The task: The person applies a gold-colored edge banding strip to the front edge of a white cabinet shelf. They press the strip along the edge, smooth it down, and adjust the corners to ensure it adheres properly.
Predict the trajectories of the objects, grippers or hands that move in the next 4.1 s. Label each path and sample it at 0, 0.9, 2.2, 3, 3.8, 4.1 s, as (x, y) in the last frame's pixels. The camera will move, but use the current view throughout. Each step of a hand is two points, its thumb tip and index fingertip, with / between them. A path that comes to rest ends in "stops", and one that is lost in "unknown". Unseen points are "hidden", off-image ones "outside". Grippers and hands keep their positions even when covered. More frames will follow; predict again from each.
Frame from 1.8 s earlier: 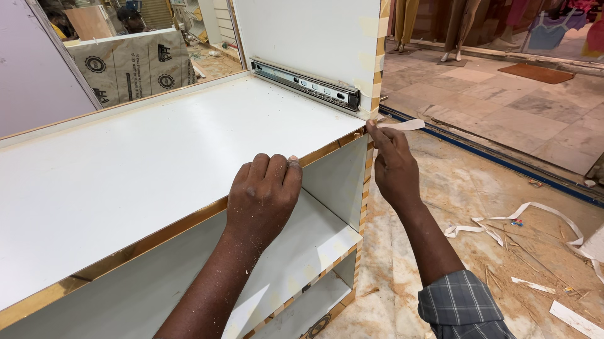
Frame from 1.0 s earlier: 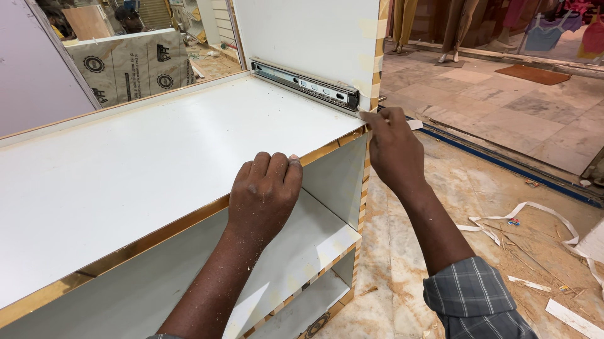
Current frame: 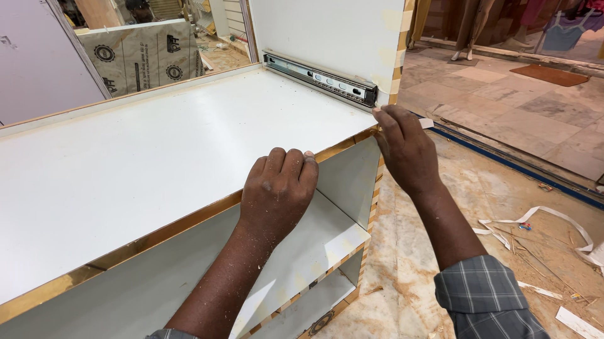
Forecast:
gold edge banding strip: (184, 222) (179, 226) (95, 270) (91, 270) (110, 259) (108, 261)
left hand: (301, 163)/(301, 160) (299, 167)/(301, 162) (209, 221)/(208, 216) (211, 218)/(209, 214) (194, 219)/(197, 213) (195, 219)/(199, 212)
right hand: (375, 133)/(378, 111) (383, 150)/(403, 136) (325, 164)/(332, 156) (252, 217)/(255, 188) (360, 159)/(380, 123) (321, 189)/(339, 155)

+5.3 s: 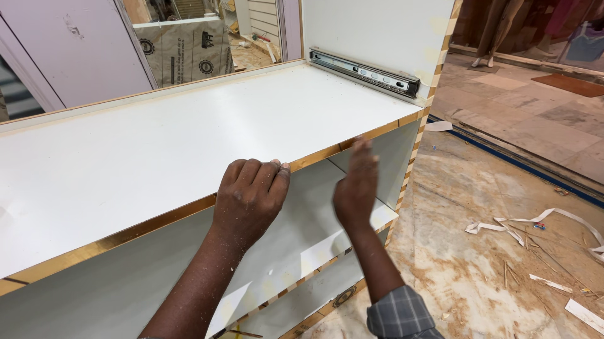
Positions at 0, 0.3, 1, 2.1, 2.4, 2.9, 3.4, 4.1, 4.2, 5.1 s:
gold edge banding strip: (193, 208) (193, 206) (183, 211) (129, 243) (136, 237) (149, 230) (145, 235) (149, 233) (148, 235) (142, 238)
left hand: (278, 174)/(280, 169) (280, 173)/(281, 166) (280, 171)/(289, 154) (221, 210)/(201, 203) (145, 238)/(126, 235) (251, 183)/(251, 180) (237, 197)/(234, 192) (171, 227)/(151, 234) (207, 211)/(190, 215) (40, 282)/(11, 267)
right hand: (351, 178)/(356, 144) (331, 185)/(339, 149) (321, 194)/(322, 159) (288, 174)/(297, 175) (288, 174)/(297, 174) (287, 174)/(296, 171) (289, 173)/(297, 173) (287, 172)/(296, 174) (288, 173)/(297, 174) (295, 173)/(306, 176)

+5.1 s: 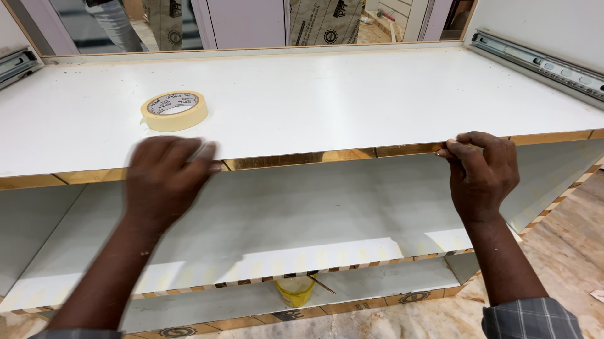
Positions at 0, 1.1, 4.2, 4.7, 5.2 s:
gold edge banding strip: (293, 159) (290, 160) (153, 178) (184, 167) (219, 159)
left hand: (223, 166)/(211, 147) (410, 155)/(398, 117) (130, 189)/(117, 180) (150, 178)/(127, 165) (205, 166)/(196, 155)

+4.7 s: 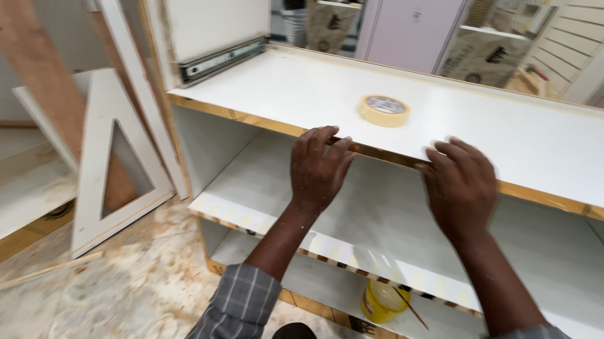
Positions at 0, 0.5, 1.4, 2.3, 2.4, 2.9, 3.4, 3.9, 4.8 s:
gold edge banding strip: (387, 155) (415, 159) (464, 171) (422, 176) stops
left hand: (354, 155)/(348, 140) (396, 160)/(397, 149) (396, 159)/(391, 150) (386, 183)/(388, 163) (382, 214)/(377, 190) outside/(365, 320) (372, 338)/(370, 302) (371, 320)/(375, 312) (362, 326)/(374, 336)
right hand: (423, 167)/(430, 155) (437, 173)/(452, 159) (519, 224)/(569, 220) (436, 305)/(432, 284) outside/(423, 316) outside/(395, 317) outside outside/(383, 318) outside/(397, 330)

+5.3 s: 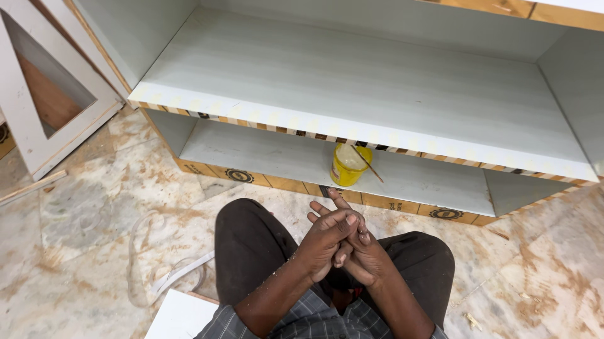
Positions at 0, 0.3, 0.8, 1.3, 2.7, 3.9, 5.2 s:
left hand: (349, 214)/(360, 229) (332, 210)/(339, 230) (292, 197)/(306, 207) (244, 186)/(272, 186) (261, 218)/(258, 212) (227, 179)/(239, 187) (215, 170)/(229, 178)
right hand: (357, 219)/(330, 191) (325, 234)/(314, 195) (292, 205)/(291, 182) (275, 194)/(284, 173) (258, 184)/(258, 167) (243, 202)/(245, 178) (256, 196)/(238, 190)

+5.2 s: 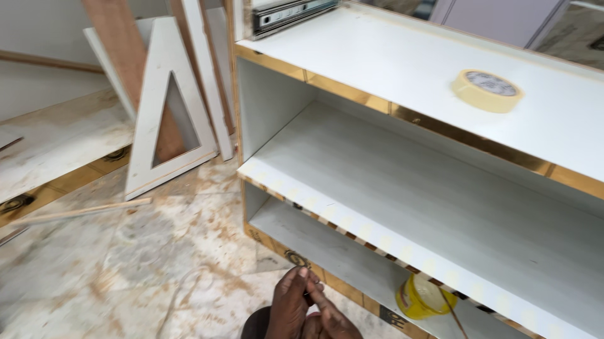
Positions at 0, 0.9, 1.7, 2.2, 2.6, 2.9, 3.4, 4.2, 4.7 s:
gold edge banding strip: (448, 132) (448, 132) (493, 155) (489, 154) (481, 153) stops
left hand: (302, 267)/(311, 279) (304, 251)/(296, 247) (503, 147)/(480, 137) (442, 125)/(434, 122) (471, 141)/(452, 130) (432, 131)/(422, 124) (483, 144)/(469, 131) (397, 103)/(390, 108) (408, 113)/(401, 119)
right hand: (331, 308)/(310, 289) (317, 312)/(320, 299) (521, 164)/(531, 159) (515, 162)/(525, 157) (514, 161)/(523, 156) (515, 162)/(526, 159) (518, 163)/(528, 158) (520, 163)/(533, 158) (524, 162)/(536, 160)

